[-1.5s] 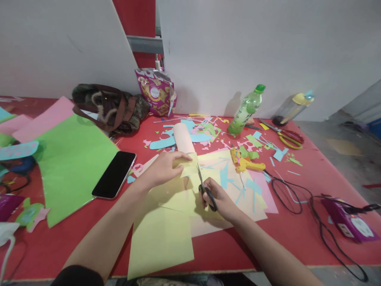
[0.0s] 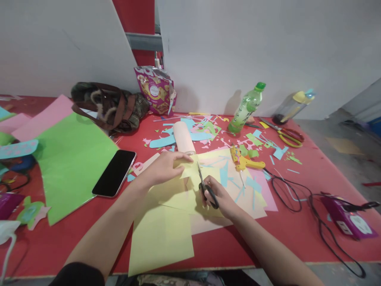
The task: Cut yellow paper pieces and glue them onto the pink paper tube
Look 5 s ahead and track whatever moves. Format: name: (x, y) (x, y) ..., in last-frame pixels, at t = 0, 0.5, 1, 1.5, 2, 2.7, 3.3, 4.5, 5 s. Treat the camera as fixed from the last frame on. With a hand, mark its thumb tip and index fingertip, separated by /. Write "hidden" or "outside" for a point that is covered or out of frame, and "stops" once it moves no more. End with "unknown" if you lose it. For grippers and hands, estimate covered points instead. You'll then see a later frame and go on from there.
black-handled scissors: (204, 185) (204, 185) (204, 184) (204, 184) (204, 184) (203, 184) (204, 185) (215, 175) (211, 178)
small yellow paper piece: (190, 167) (191, 170) (192, 171) (192, 171) (191, 171) (191, 171) (192, 173) (193, 183) (194, 193)
left hand: (182, 167)/(194, 161) (184, 169)/(196, 164) (185, 171)/(197, 166) (185, 171)/(197, 166) (184, 171)/(196, 166) (184, 170)/(196, 165) (185, 173)/(197, 169) (188, 181)/(201, 179) (188, 187)/(199, 189)
right hand: (206, 189)/(209, 188) (207, 188)/(208, 188) (207, 188)/(209, 187) (205, 187)/(208, 188) (204, 189)/(208, 188) (200, 189)/(208, 187) (208, 188)/(208, 186) (210, 180)/(218, 177) (205, 188)/(215, 179)

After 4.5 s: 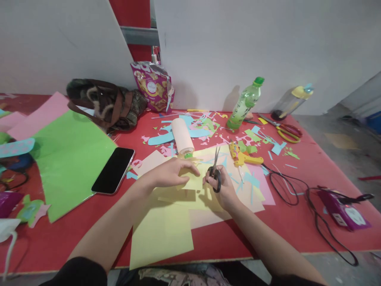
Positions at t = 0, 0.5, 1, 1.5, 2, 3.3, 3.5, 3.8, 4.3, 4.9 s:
black-handled scissors: (214, 171) (210, 174) (209, 174) (216, 170) (216, 169) (210, 174) (206, 178) (203, 180) stops
small yellow paper piece: (192, 180) (193, 189) (193, 178) (201, 168) (203, 172) (187, 153) (186, 152) (188, 153) stops
left hand: (187, 177)/(200, 175) (187, 183)/(198, 185) (189, 166)/(190, 167) (203, 168)/(199, 166) (204, 170)/(193, 175) (192, 164)/(197, 157) (191, 163)/(197, 153) stops
right hand: (209, 176)/(217, 173) (204, 184)/(214, 175) (203, 183)/(214, 176) (209, 177)/(220, 172) (208, 175)/(220, 172) (213, 180)/(213, 178) (213, 185)/(208, 180) (211, 186)/(206, 183) stops

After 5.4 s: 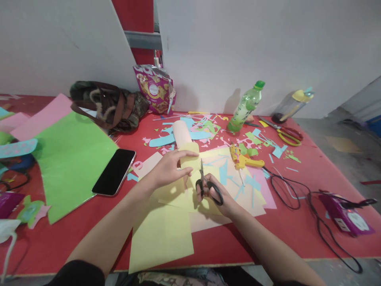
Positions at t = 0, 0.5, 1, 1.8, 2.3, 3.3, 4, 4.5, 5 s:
small yellow paper piece: (189, 156) (189, 157) (188, 156) (188, 156) (188, 156) (188, 159) (188, 163) (191, 166) (192, 166)
left hand: (193, 167)/(199, 156) (193, 167)/(199, 155) (192, 167)/(198, 153) (192, 166)/(197, 152) (192, 166)/(195, 156) (193, 169)/(197, 159) (191, 172)/(197, 161) (195, 176)/(200, 164) (196, 174)/(201, 163)

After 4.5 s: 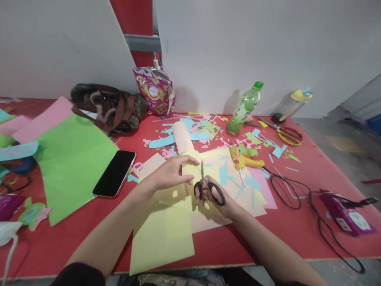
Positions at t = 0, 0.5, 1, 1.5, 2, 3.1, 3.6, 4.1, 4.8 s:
small yellow paper piece: (191, 167) (192, 167) (192, 166) (192, 166) (191, 165) (190, 166) (190, 165) (193, 170) (196, 174)
right hand: (215, 187)/(206, 188) (213, 187)/(206, 188) (212, 187)/(207, 188) (209, 186)/(208, 188) (207, 186)/(209, 187) (206, 189)/(210, 185) (206, 187)/(209, 184) (213, 187)/(208, 184) (214, 184)/(209, 181)

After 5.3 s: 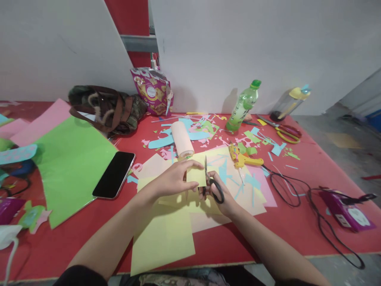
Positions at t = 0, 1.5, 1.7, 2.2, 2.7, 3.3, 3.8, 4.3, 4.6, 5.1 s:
black-handled scissors: (208, 180) (208, 180) (207, 180) (205, 180) (205, 180) (215, 175) (208, 179) (213, 175) (213, 175) (209, 176)
small yellow paper piece: (196, 173) (196, 173) (195, 172) (191, 172) (188, 174) (191, 195) (190, 192) (197, 180) (198, 180) (192, 170)
left hand: (198, 182)/(204, 168) (199, 181)/(205, 167) (198, 181)/(205, 166) (194, 182)/(202, 165) (189, 183)/(198, 167) (189, 206)/(205, 192) (181, 190)/(194, 196) (191, 178)/(196, 172) (201, 179)/(195, 184) (194, 162)/(192, 168)
right hand: (213, 183)/(209, 180) (209, 183)/(210, 180) (209, 183)/(210, 181) (207, 184)/(211, 182) (206, 183)/(212, 181) (205, 185)/(216, 176) (202, 190)/(212, 180) (206, 184)/(216, 177) (206, 184)/(217, 178) (204, 182)/(212, 179)

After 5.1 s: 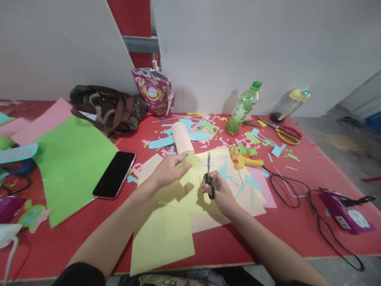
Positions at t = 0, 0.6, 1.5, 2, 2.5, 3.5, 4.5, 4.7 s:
black-handled scissors: (209, 176) (207, 181) (208, 179) (208, 180) (207, 179) (204, 182) stops
right hand: (204, 183)/(212, 179) (213, 188)/(208, 182) (213, 183)/(209, 182) (212, 183)/(209, 183) (210, 184)/(210, 183) (206, 186)/(208, 184) (204, 190)/(208, 186) (203, 189)/(209, 186)

